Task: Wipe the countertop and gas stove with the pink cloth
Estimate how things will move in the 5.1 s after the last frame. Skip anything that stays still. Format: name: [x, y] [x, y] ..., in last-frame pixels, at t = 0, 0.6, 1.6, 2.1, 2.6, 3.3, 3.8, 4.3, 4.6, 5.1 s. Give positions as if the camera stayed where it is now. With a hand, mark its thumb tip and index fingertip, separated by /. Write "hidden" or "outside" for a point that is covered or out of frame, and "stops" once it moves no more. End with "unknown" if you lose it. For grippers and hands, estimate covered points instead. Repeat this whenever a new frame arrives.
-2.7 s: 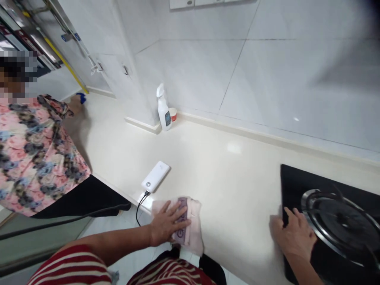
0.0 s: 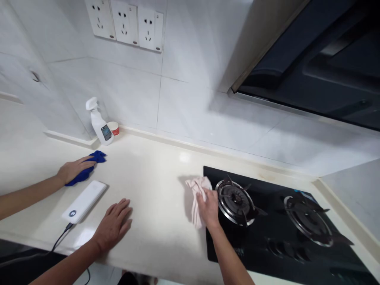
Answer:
pink cloth: [199, 198] [209, 174] [254, 242] [213, 256] [273, 262] [177, 256] [241, 276] [246, 260] [211, 252] [195, 219]
right hand: [200, 193]/[201, 188] [200, 177]/[204, 171] [238, 238]/[243, 242] [210, 264]/[212, 258] [273, 257]/[281, 252] [160, 271]/[166, 250] [236, 280]/[241, 272] [254, 268]/[257, 259] [200, 265]/[206, 247] [191, 219]/[196, 208]

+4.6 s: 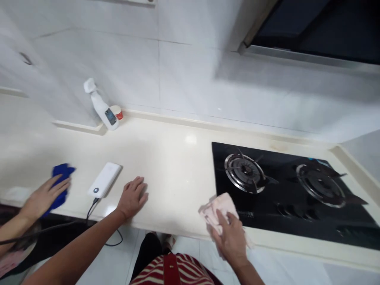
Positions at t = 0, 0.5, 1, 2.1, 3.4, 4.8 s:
pink cloth: [221, 216] [204, 191] [203, 148] [199, 202] [181, 168] [136, 210]
left hand: [146, 194]/[147, 186] [146, 199]/[147, 189] [148, 201]/[147, 191] [144, 195]/[146, 188] [196, 178]/[193, 164] [147, 224]/[145, 204]
right hand: [211, 226]/[216, 212] [201, 191]/[205, 181] [196, 144]/[203, 142] [196, 199]/[195, 190] [210, 183]/[214, 175] [211, 184]/[216, 177]

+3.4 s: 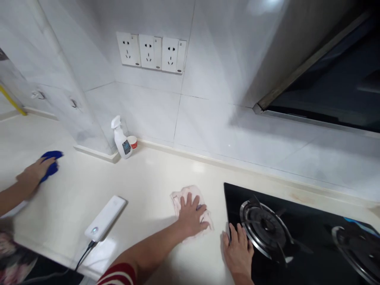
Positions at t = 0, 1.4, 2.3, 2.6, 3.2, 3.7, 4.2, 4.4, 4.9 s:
pink cloth: [191, 209] [136, 261] [121, 265] [116, 268] [146, 278] outside [139, 273] [135, 273] outside
left hand: [208, 226]/[205, 206] outside/[148, 254] [127, 281]/[130, 253] outside/[121, 260] outside/[160, 271] outside outside/[148, 275] outside/[147, 270] outside

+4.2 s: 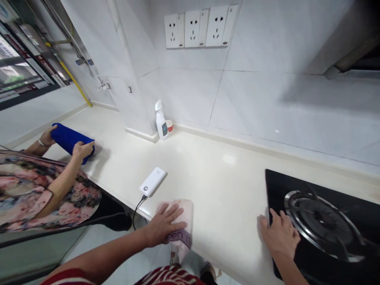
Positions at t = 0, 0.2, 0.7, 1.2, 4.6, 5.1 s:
pink cloth: [178, 223] [175, 223] [233, 251] [228, 256] outside outside
left hand: [171, 242]/[186, 226] [167, 246]/[184, 223] outside/[255, 270] [225, 283]/[238, 261] unknown
right hand: [264, 217]/[271, 210] [263, 217]/[271, 210] [264, 217]/[271, 209] [264, 228]/[265, 219] outside outside

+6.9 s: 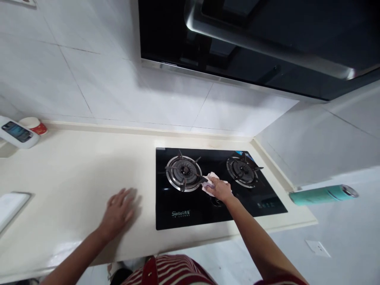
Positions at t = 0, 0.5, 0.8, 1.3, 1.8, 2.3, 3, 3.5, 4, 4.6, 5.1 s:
pink cloth: [214, 184] [206, 197] [199, 238] [224, 176] [221, 184] [219, 172] [204, 194] [235, 214] [209, 221] [171, 231] [128, 275]
left hand: [129, 208]/[133, 199] [151, 208]/[153, 199] [151, 207]/[153, 199] [151, 208]/[153, 199] [151, 208]/[153, 199] [151, 207]/[153, 199] [152, 207]/[153, 199] [152, 207]/[153, 198] [152, 208]/[154, 199] [150, 210]/[152, 202] [114, 222]/[119, 218]
right hand: [207, 187]/[208, 179] [201, 215]/[194, 201] [201, 239]/[201, 233] [224, 179]/[230, 171] [228, 195]/[223, 188] [219, 177]/[220, 172] [196, 199]/[202, 197] [239, 221]/[243, 215] unknown

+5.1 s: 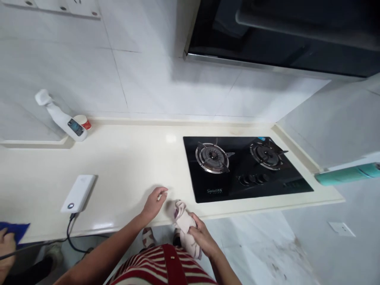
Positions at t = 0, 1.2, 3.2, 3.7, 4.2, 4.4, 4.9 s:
pink cloth: [186, 228] [184, 181] [117, 137] [160, 143] [153, 172] [138, 154] [176, 164]
left hand: [165, 193]/[167, 191] [181, 182]/[183, 177] [121, 134]/[118, 130] [170, 144]/[165, 138] [159, 178]/[158, 166] [145, 154]/[140, 147] [188, 169]/[186, 158]
right hand: [187, 228]/[183, 218] [214, 184]/[215, 178] unknown

